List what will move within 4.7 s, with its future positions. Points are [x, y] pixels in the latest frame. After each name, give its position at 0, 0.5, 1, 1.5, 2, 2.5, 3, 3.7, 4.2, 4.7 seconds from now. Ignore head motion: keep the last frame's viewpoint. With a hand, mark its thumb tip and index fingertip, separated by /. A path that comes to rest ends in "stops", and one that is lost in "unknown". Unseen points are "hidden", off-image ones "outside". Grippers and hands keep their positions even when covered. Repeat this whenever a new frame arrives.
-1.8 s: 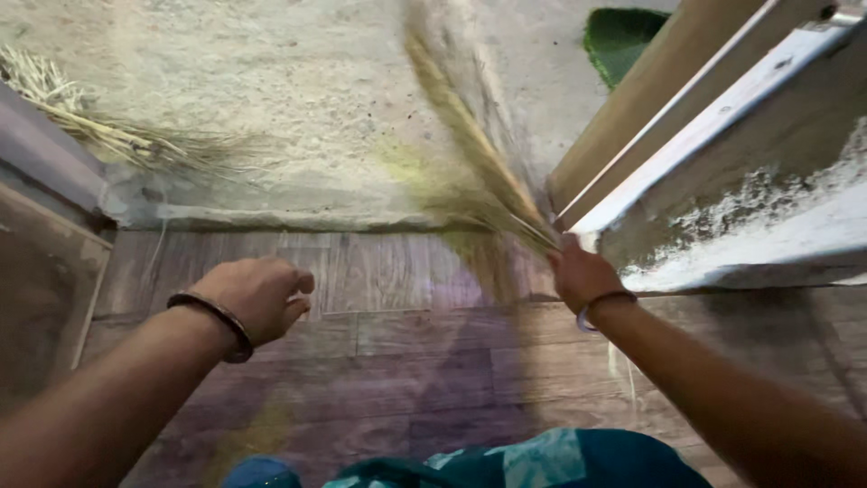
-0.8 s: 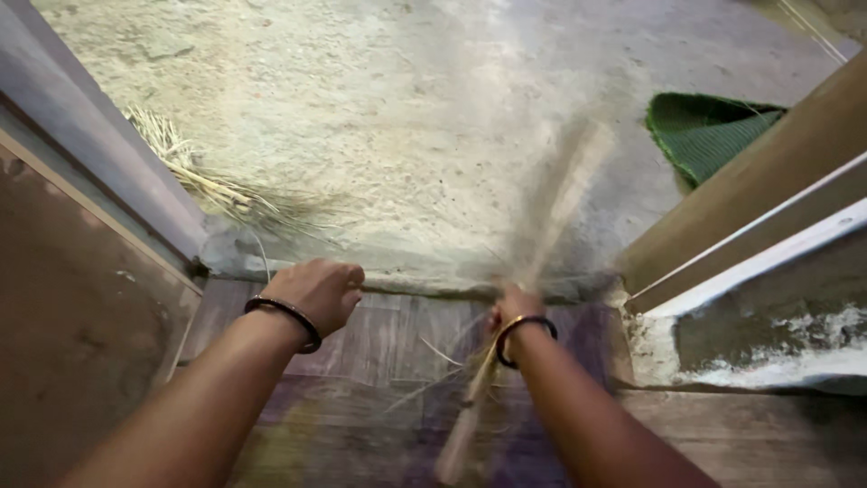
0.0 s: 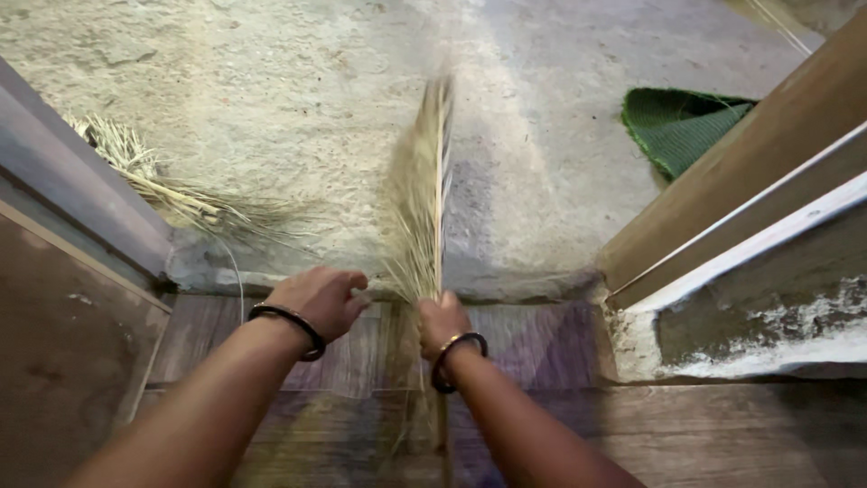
slim long-stemmed palm broom: [424, 237] [432, 211] [400, 349] [342, 218] [354, 297] [435, 321] [424, 297] [480, 263] [494, 236] [580, 201]
left hand: [366, 303]/[360, 291] [363, 279]/[375, 235] [333, 381]/[354, 357] [356, 298]/[345, 280] [337, 303]/[344, 284] [341, 358]/[356, 333] [331, 332]/[353, 300] [318, 279]/[320, 269] [341, 275]/[340, 280] [326, 281]/[331, 284]
right hand: [421, 300]/[429, 310] [438, 259]/[441, 271] [449, 243]/[445, 242] [393, 280]/[423, 259] [407, 360]/[417, 358] [493, 359]/[503, 345] [483, 344]/[496, 331] [464, 296]/[477, 284] [470, 266]/[465, 268] [535, 219]/[527, 224]

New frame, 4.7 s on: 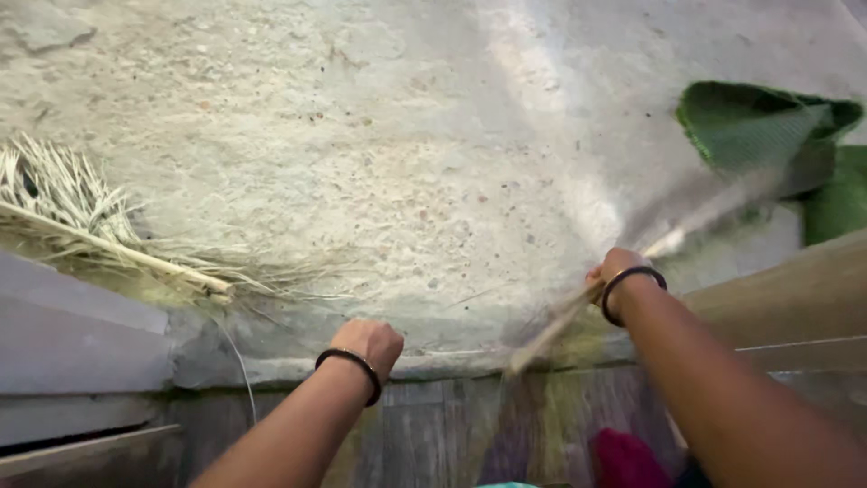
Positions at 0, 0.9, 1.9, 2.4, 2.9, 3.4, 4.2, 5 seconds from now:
slim long-stemmed palm broom: [664, 241] [583, 199] [408, 131] [405, 112] [432, 98] [448, 120] [532, 255] [491, 204]
bushy dried palm-leaf broom: [74, 217] [74, 217] [74, 217] [74, 217] [74, 217] [56, 213] [130, 42] [198, 23]
left hand: [375, 358]/[380, 357] [349, 294]/[342, 268] [338, 252]/[322, 231] [340, 229]/[321, 208] [282, 229]/[254, 202] [214, 268]/[117, 244] [218, 151]/[152, 101] [239, 178]/[181, 118]
right hand: [606, 258]/[594, 262] [576, 246]/[576, 243] [435, 155]/[440, 158] [417, 147]/[420, 152] [462, 119]/[475, 115] [490, 137]/[494, 135] [565, 196]/[563, 188] [525, 163]/[524, 145]

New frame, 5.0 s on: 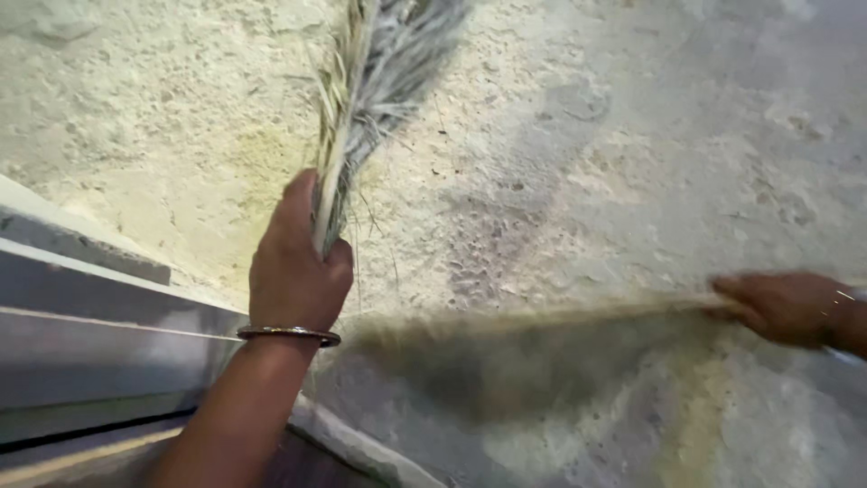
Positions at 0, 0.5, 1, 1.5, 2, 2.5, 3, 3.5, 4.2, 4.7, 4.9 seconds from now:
slim long-stemmed palm broom: [623, 332] [663, 414] [672, 429] [487, 198] [540, 326] [488, 392] [558, 454] [513, 437] [521, 419] [621, 327] [783, 441]
bushy dried palm-leaf broom: [368, 61] [322, 65] [347, 76] [366, 103] [327, 93] [328, 69] [357, 51] [367, 54] [365, 41] [393, 37] [396, 24]
left hand: [336, 238]/[304, 165] [309, 227]/[276, 155] [339, 230]/[305, 161] [331, 263]/[300, 192] [303, 257]/[263, 181] [301, 244]/[263, 161] [319, 220]/[285, 137] [320, 220]/[291, 134] [328, 209]/[293, 119] [342, 214]/[313, 119] [337, 216]/[303, 119]
right hand: [698, 312]/[709, 282] [736, 407]/[745, 402] [720, 387]/[716, 366] [532, 242]/[549, 254] [615, 349]/[621, 333] [570, 399]/[582, 375] [651, 444]/[660, 418] [596, 431]/[626, 441] [615, 428]/[605, 391] [727, 354]/[710, 322] [775, 372]/[769, 350]

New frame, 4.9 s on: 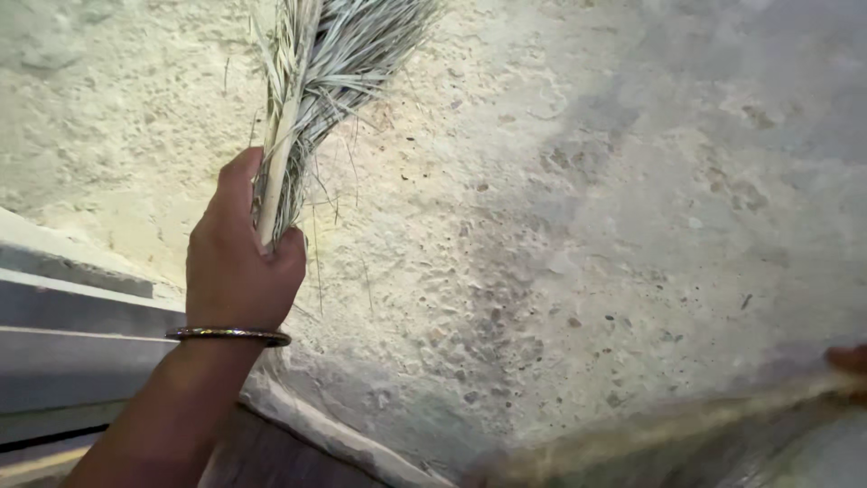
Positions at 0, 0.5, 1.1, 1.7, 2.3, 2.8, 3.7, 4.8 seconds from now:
slim long-stemmed palm broom: [732, 418] [625, 334] [535, 193] [691, 34] [744, 231] [642, 123] [738, 131] [503, 68]
bushy dried palm-leaf broom: [318, 68] outside outside outside outside outside outside outside
left hand: [291, 234]/[253, 150] [264, 182]/[223, 84] [383, 143]/[365, 73] [400, 76]/outside [451, 101]/[446, 32] [422, 90]/[407, 35] [409, 115]/[388, 72] outside
right hand: [721, 353]/[719, 333] [713, 322]/[731, 312] [599, 206]/[621, 202] [666, 81]/[662, 88] [717, 270]/[707, 284] [662, 162]/[630, 173] [707, 151]/[707, 152] [540, 83]/[556, 91]

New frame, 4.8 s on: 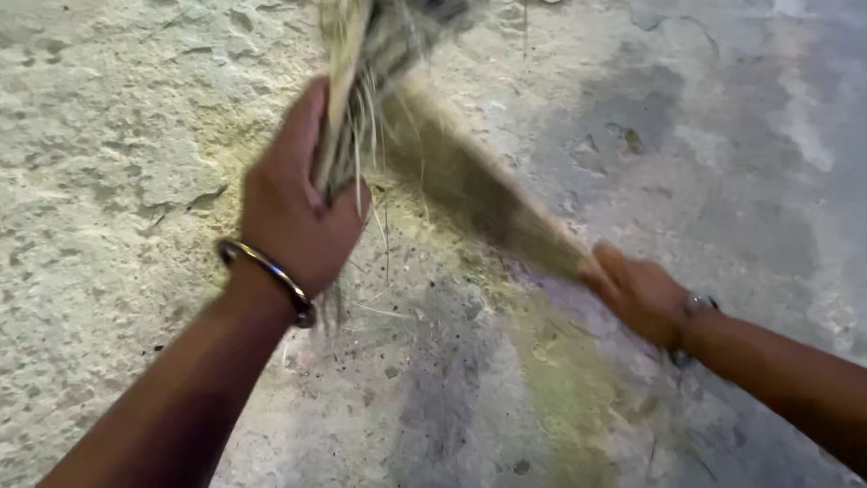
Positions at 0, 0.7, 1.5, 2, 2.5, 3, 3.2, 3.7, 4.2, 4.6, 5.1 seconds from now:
slim long-stemmed palm broom: [535, 237] [398, 311] [592, 305] [547, 156] [405, 173] [571, 164] [536, 123] [673, 83] outside outside outside
bushy dried palm-leaf broom: [377, 27] [131, 30] [115, 32] [122, 32] [147, 21] outside outside outside outside outside [468, 19]
left hand: [355, 178]/[323, 80] [173, 146]/[91, 7] [171, 197]/[77, 92] [182, 203]/[94, 99] [198, 185]/[121, 86] [237, 175]/[165, 98] [234, 155]/[154, 68] [245, 79]/outside [550, 1]/outside [728, 55]/outside [510, 61]/outside
right hand: [593, 278]/[609, 279] [477, 292]/[495, 287] [547, 345]/[540, 357] [558, 215]/[563, 228] [416, 218]/[425, 229] [568, 206]/[570, 215] [572, 152]/[588, 170] [736, 120]/[731, 140] outside outside [536, 74]/[538, 96]

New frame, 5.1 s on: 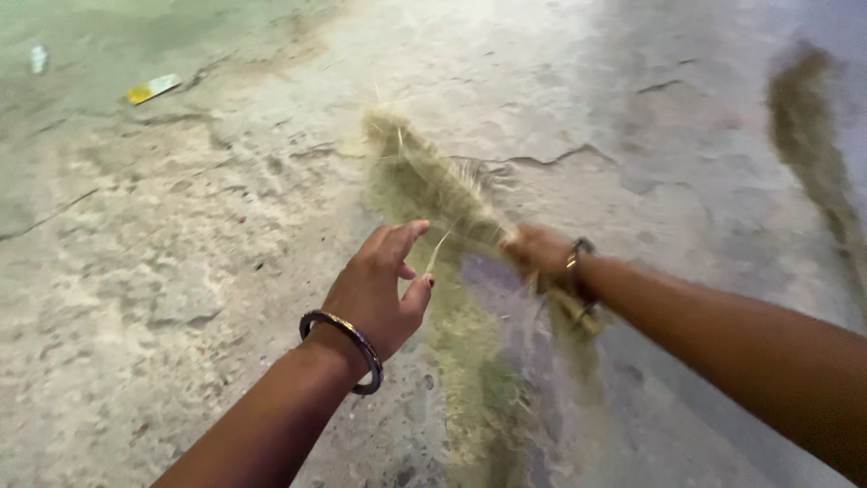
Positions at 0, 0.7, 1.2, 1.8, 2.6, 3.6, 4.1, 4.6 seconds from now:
bushy dried palm-leaf broom: [447, 192] [379, 248] [304, 273] [136, 259] [132, 326] [75, 243] [185, 147] [430, 113]
left hand: [426, 282]/[425, 225] [367, 294]/[371, 240] [235, 338]/[254, 278] [133, 338]/[136, 308] [72, 335]/[79, 309] [0, 225]/[5, 206] [102, 249]/[69, 224] [205, 238]/[182, 207]
right hand: [504, 244]/[510, 259] [473, 237]/[469, 218] [389, 252]/[393, 231] [281, 283]/[290, 260] [262, 289]/[254, 275] [166, 224]/[194, 219] [255, 175]/[283, 182] [428, 164]/[425, 187]

